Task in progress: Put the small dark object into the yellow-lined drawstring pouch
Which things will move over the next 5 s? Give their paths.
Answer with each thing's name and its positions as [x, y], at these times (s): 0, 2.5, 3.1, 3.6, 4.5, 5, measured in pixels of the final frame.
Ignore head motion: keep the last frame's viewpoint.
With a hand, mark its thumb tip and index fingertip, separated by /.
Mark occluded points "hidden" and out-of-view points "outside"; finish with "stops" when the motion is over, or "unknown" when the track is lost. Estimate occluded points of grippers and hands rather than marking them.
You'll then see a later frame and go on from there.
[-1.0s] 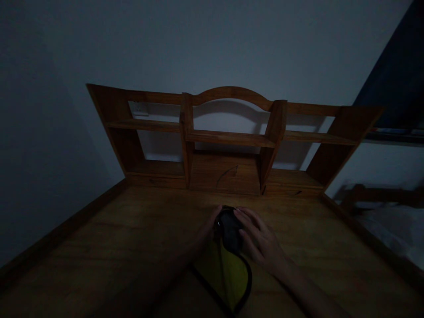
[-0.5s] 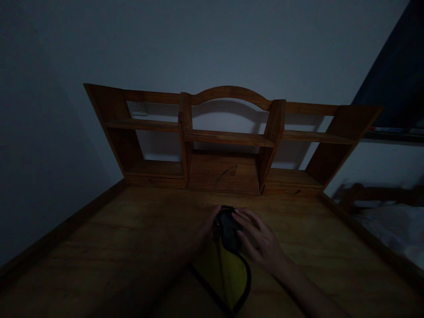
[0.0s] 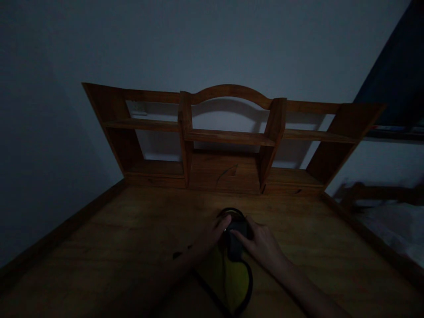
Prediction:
yellow and gray cloth with black trim: [227, 263] [231, 230] [232, 239] [233, 241] [230, 250] [229, 249]
small round dark glass object: [231, 225] [228, 216] [228, 219] [229, 222] [224, 216] [224, 217]
left hand: [229, 218]/[234, 218] [219, 208]/[233, 212] [220, 209]/[231, 214] [225, 211]/[233, 213] [230, 223]/[226, 204] [231, 226]/[226, 203]
right hand: [237, 231]/[241, 225] [243, 221]/[242, 210] [248, 218]/[247, 220] [247, 221]/[242, 212] [248, 251]/[229, 229] [239, 241]/[233, 218]

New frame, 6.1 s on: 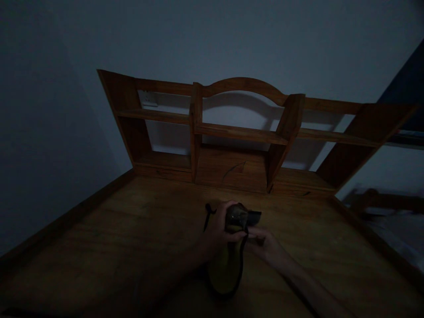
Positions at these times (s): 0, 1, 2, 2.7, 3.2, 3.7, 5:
yellow and gray cloth with black trim: [229, 253] [232, 252] [231, 243] [236, 247] [235, 241] stops
small round dark glass object: [236, 218] [239, 219] [235, 216] [243, 223] [235, 215] hidden [230, 212]
left hand: [244, 234]/[236, 204] [243, 232]/[240, 202] [233, 217]/[240, 203] [236, 224]/[245, 211] [232, 217]/[235, 201] unknown
right hand: [241, 245]/[234, 239] [242, 238]/[242, 228] [238, 248]/[238, 223] [239, 244]/[240, 233] [247, 240]/[235, 224] [247, 235]/[235, 218] [258, 237]/[247, 222]

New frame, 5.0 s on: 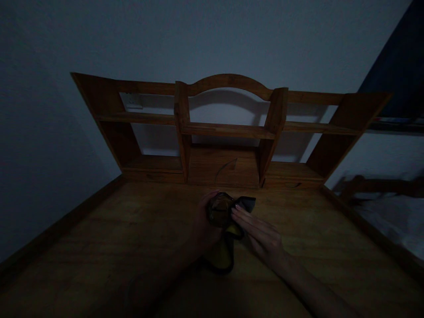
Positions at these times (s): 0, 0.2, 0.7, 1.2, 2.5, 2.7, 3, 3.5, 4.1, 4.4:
yellow and gray cloth with black trim: [226, 238] [228, 238] [227, 244] [230, 244] [230, 233] [234, 228] [242, 223] [244, 225] [238, 238] [235, 240]
small round dark glass object: [220, 209] [222, 212] hidden hidden [212, 198] [210, 196] [214, 197] [219, 202] [233, 221] [234, 222]
right hand: [248, 231]/[235, 218] [249, 221]/[241, 206] [243, 230]/[241, 201] [246, 223]/[241, 207] [249, 209]/[244, 210] [254, 205]/[249, 204] [261, 201]/[255, 198] [260, 202]/[254, 200] [252, 208]/[247, 205] [251, 213]/[243, 208]

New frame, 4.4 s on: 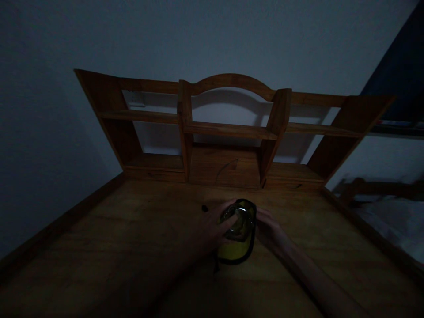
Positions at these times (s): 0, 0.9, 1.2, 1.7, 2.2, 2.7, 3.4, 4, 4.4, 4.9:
yellow and gray cloth with black trim: [237, 240] [243, 242] [245, 241] [230, 247] [230, 248] [231, 248] [232, 245] [235, 247] [235, 250] [234, 250]
small round dark glass object: [236, 222] [234, 222] [235, 219] [237, 228] [238, 228] [235, 227] [236, 226] [235, 227] [236, 226] [239, 231]
left hand: [237, 239]/[239, 216] [236, 237]/[233, 203] [236, 234]/[235, 204] [238, 246]/[238, 207] [242, 251]/[242, 211] [238, 246]/[238, 207] [236, 244]/[240, 208] [234, 244]/[235, 210] [236, 246]/[235, 208] [241, 254]/[242, 214]
right hand: [253, 213]/[245, 208] [249, 219]/[239, 205] [246, 214]/[251, 200] [243, 223]/[238, 209] [241, 220]/[237, 209] [246, 217]/[238, 206] [246, 218]/[239, 210] [252, 217]/[241, 215] [249, 222]/[242, 217] [245, 222]/[238, 215]

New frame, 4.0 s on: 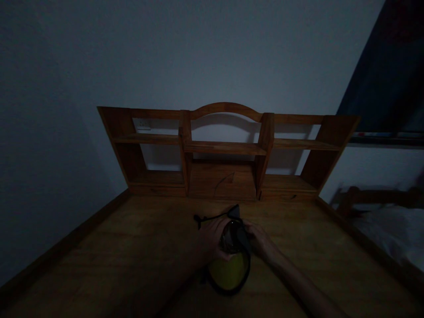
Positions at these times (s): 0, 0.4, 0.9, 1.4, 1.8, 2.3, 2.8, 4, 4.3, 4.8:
left hand: [231, 256]/[231, 221] [233, 258]/[230, 220] [237, 265]/[237, 226] [237, 259]/[238, 223] [235, 258]/[239, 223] [233, 245]/[235, 224] [224, 237]/[233, 223] [239, 264]/[235, 223] stops
right hand: [245, 228]/[236, 226] [243, 233]/[236, 228] [240, 233]/[233, 226] [242, 231]/[238, 227] [243, 233]/[240, 226] [240, 233]/[239, 228] stops

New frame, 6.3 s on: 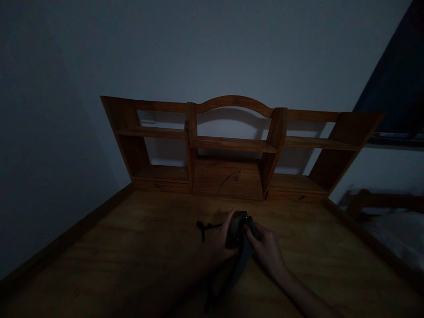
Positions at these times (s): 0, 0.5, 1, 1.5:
yellow and gray cloth with black trim: [236, 260] [228, 261] stops
left hand: [241, 246]/[234, 209] [236, 242]/[230, 212] [234, 241]/[233, 213] [236, 234]/[235, 213]

